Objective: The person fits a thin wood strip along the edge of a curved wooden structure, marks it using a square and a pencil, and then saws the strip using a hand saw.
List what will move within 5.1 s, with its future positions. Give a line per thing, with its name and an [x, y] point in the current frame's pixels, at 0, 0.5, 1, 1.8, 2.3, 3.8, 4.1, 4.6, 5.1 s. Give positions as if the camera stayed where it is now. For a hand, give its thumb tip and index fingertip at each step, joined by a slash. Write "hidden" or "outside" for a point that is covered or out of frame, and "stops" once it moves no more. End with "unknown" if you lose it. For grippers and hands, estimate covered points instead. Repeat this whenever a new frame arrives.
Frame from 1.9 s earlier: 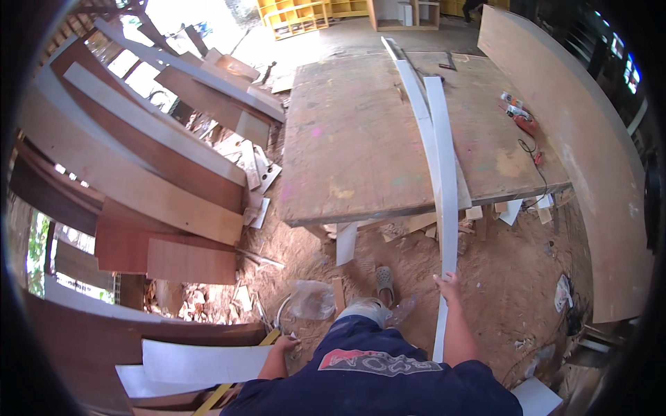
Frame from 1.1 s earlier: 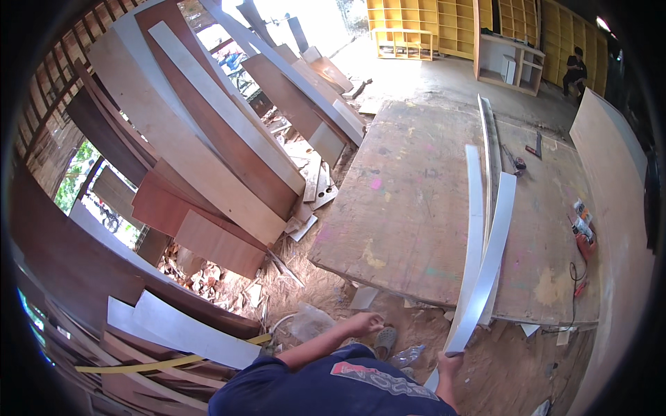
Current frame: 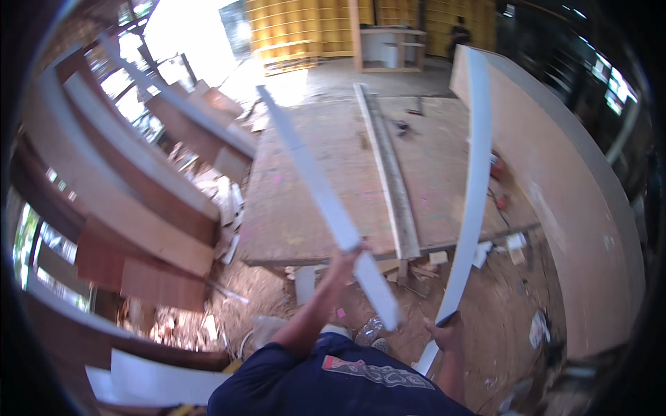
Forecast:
long white-faced plywood strip: [472, 216] [443, 213] [434, 209] [534, 244] [560, 203] [575, 151] [578, 157] [579, 158] [575, 153]
shorter white-faced plywood strip: [329, 203] [283, 230] [291, 215] stops
left hand: [363, 247]/[363, 241] [296, 249]/[290, 248] [413, 308]/[432, 297] [550, 275]/[546, 274] [557, 177]/[557, 177] [574, 152]/[568, 144] [575, 154]/[569, 145] [584, 168]/[580, 152] [575, 169]/[575, 153]
right hand: [423, 322]/[447, 307] [410, 316]/[444, 306] [403, 330]/[429, 307] [471, 392]/[497, 386] [549, 336]/[550, 346] [589, 179]/[594, 172] [597, 193]/[600, 192] [583, 166]/[586, 169] [571, 148]/[575, 151]

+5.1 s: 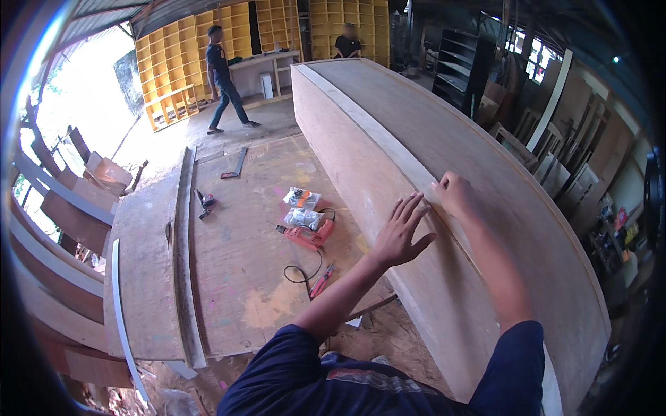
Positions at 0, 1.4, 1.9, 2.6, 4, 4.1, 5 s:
long white-faced plywood strip: [439, 198] [490, 271] [521, 328] [545, 375] [536, 347] [532, 344] [508, 309]
left hand: [433, 235]/[430, 205] [460, 226]/[466, 218] [463, 221]/[468, 217] [521, 408]/[539, 394] [532, 407]/[541, 396] [534, 407]/[544, 393] [470, 264]/[433, 244]
right hand: [434, 186]/[444, 189] [509, 338]/[528, 325] [532, 385]/[545, 379] unknown

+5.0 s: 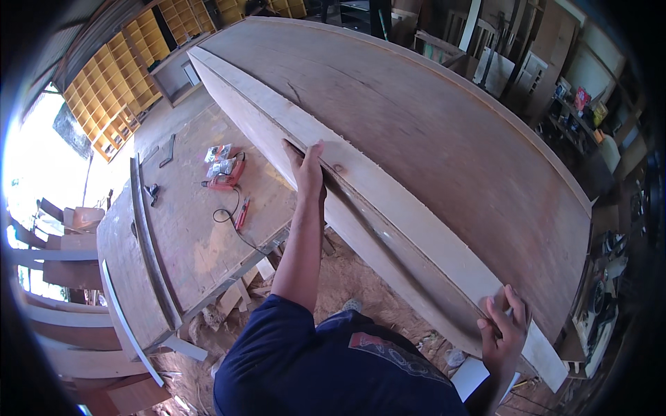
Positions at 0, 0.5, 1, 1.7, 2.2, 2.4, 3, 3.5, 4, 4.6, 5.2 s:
long white-faced plywood strip: [364, 175] [361, 173] [360, 174] [392, 211] [449, 246] [473, 264] [510, 305] [506, 300] [505, 299] [503, 295] [509, 299]
left hand: [317, 143]/[288, 140] [292, 116]/[271, 114] [287, 118]/[266, 117] [271, 116]/[264, 115] [303, 121]/[288, 109] [450, 263]/[464, 242] [485, 282]/[480, 281] [484, 278]/[477, 280] [484, 278]/[475, 281] [485, 279]/[480, 279] [487, 285]/[489, 272]
right hand: [484, 326]/[489, 306] [486, 325]/[492, 304] [484, 324]/[491, 304] [484, 322]/[503, 305] [479, 321]/[496, 306] [480, 331]/[502, 308] [539, 381]/[559, 367] [536, 380]/[558, 366] stops

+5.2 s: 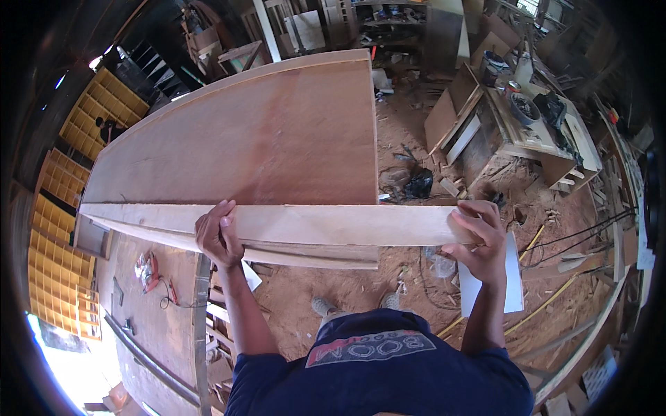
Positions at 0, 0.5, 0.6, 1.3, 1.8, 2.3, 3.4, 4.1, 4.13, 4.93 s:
long white-faced plywood strip: [190, 218] [190, 218] [193, 219] [193, 221] [190, 221] [188, 220] [156, 221] [151, 215] [153, 216] [169, 216]
left hand: [224, 216]/[230, 205] [226, 215]/[232, 205] [226, 216]/[233, 206] [227, 214]/[233, 207] [226, 216]/[233, 209] [235, 222]/[237, 213] [234, 238]/[199, 214] [238, 239]/[207, 215] [237, 240]/[206, 215] [235, 241]/[202, 220]
right hand: [441, 253]/[455, 215] [448, 250]/[461, 212] [449, 250]/[465, 212] [447, 245]/[463, 213] [445, 249]/[457, 221] [331, 251]/[323, 235] [294, 244]/[277, 223] [245, 238]/[238, 211] [243, 239]/[237, 212] [233, 243]/[227, 215]

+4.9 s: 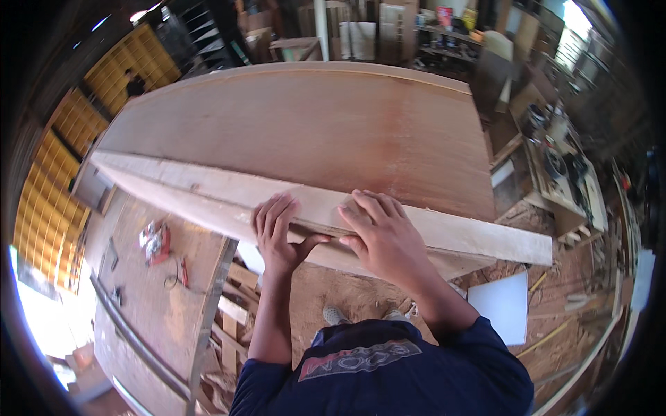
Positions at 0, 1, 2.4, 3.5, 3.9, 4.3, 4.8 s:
long white-faced plywood strip: [255, 191] [232, 194] [290, 201] [353, 214] [357, 213] [369, 214] [387, 219]
left hand: [328, 237]/[294, 205] [348, 404]/[344, 406] [340, 331]/[333, 323] [465, 267]/[471, 245] [479, 265]/[475, 219] [477, 266]/[479, 225] [471, 266]/[473, 226]
right hand: [345, 240]/[346, 206] [348, 223]/[341, 202] [319, 241]/[318, 212] [503, 295]/[506, 289] [465, 323]/[467, 321] [438, 350]/[442, 350] [420, 384]/[423, 385]

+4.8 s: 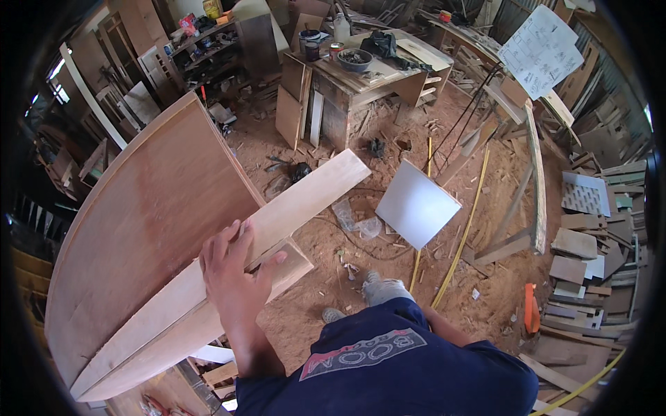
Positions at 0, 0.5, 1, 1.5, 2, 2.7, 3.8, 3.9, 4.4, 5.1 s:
long white-faced plywood strip: [177, 296] [162, 307] [137, 311] [132, 292] [128, 291] hidden hidden hidden hidden hidden
left hand: [282, 258]/[248, 227] [238, 246]/[223, 238] [219, 261]/[217, 267] [225, 272]/[231, 279] [264, 202]/[258, 209] [223, 135]/[224, 138] [210, 121]/[209, 129] [210, 114]/[210, 122] [209, 102]/[208, 109] [209, 97]/[208, 101]
right hand: [412, 316]/[417, 313] [419, 258]/[420, 256] [378, 189]/[378, 190] [324, 175]/[325, 176] [288, 179]/[285, 182] [252, 82]/[252, 85] [239, 77]/[240, 77] [239, 75]/[240, 72] [239, 66]/[238, 65] [234, 58]/[236, 59]

